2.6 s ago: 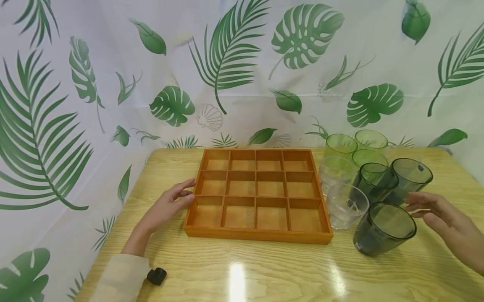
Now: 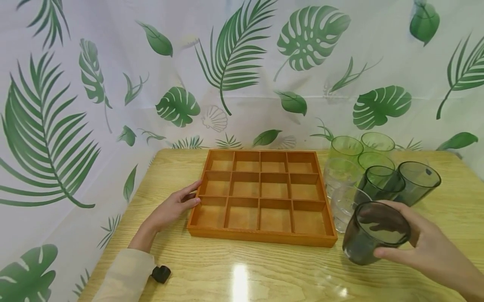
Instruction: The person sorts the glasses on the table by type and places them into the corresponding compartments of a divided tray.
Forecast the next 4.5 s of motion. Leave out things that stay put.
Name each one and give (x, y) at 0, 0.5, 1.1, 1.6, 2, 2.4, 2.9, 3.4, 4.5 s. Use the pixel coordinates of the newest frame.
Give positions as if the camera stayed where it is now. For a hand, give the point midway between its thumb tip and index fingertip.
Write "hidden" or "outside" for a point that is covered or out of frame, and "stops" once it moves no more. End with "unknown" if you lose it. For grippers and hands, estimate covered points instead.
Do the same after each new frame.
dark gray glass: (375, 233) (352, 233) (309, 234) (280, 236) (259, 238) (241, 241) (238, 231) (240, 207) (246, 165)
right hand: (369, 217) (347, 217) (306, 223) (281, 226) (261, 229) (244, 232) (240, 222) (243, 196) (248, 154)

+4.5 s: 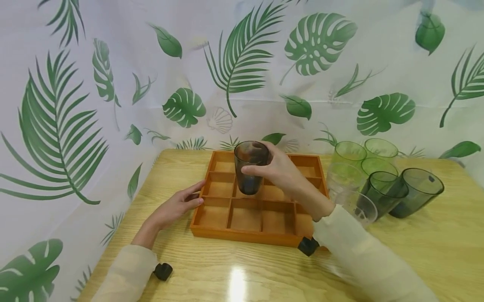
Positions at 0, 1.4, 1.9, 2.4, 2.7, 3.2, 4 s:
dark gray glass: (250, 167) (253, 151) (251, 155) stops
right hand: (253, 156) (257, 142) (254, 149) (264, 143) (271, 145) (288, 152) (336, 168)

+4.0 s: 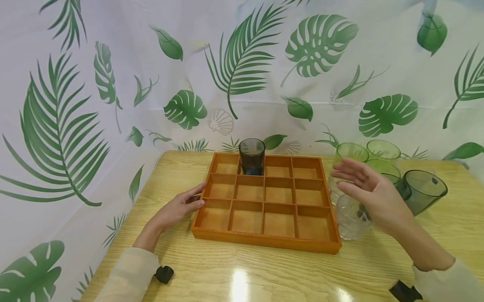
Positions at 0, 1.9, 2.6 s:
right hand: (338, 169) (435, 179) (418, 184)

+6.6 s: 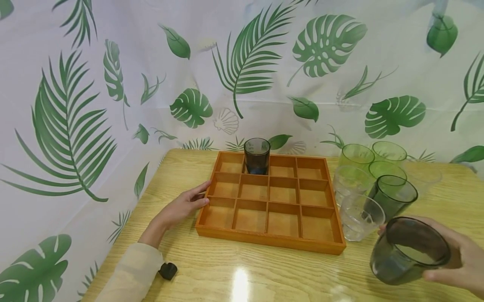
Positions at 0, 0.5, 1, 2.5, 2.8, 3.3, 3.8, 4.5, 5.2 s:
dark gray glass: (408, 251) (378, 247) (342, 245) (292, 239) (295, 219) (295, 196) (293, 177) (289, 155) (288, 152)
right hand: (404, 232) (375, 229) (340, 231) (293, 226) (295, 208) (297, 183) (295, 163) (293, 144) (291, 141)

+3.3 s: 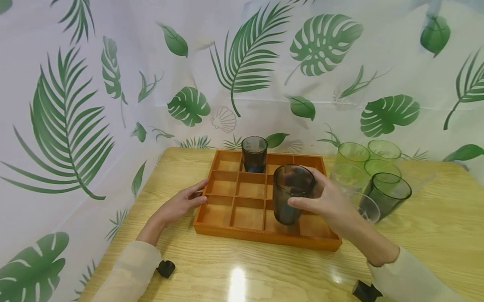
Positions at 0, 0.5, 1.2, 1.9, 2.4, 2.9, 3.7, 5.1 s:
dark gray glass: (292, 194) (290, 175) (287, 153) (286, 150) (283, 156) stops
right hand: (294, 180) (292, 161) (290, 143) (289, 140) (286, 146) (289, 143) (309, 143) (391, 162)

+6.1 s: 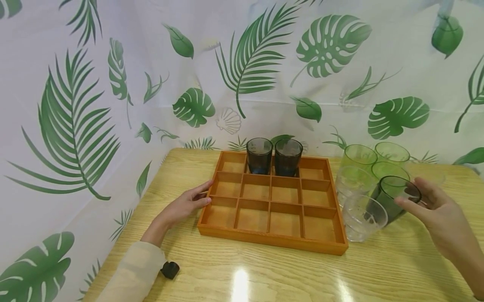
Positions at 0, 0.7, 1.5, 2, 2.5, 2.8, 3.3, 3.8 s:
dark gray glass: (394, 199) (394, 200) (401, 198) (417, 193) (425, 190) (424, 183) (411, 174) (385, 172)
right hand: (401, 185) (387, 191) (390, 189) (410, 184) (417, 179) (414, 174) (405, 166) (382, 164)

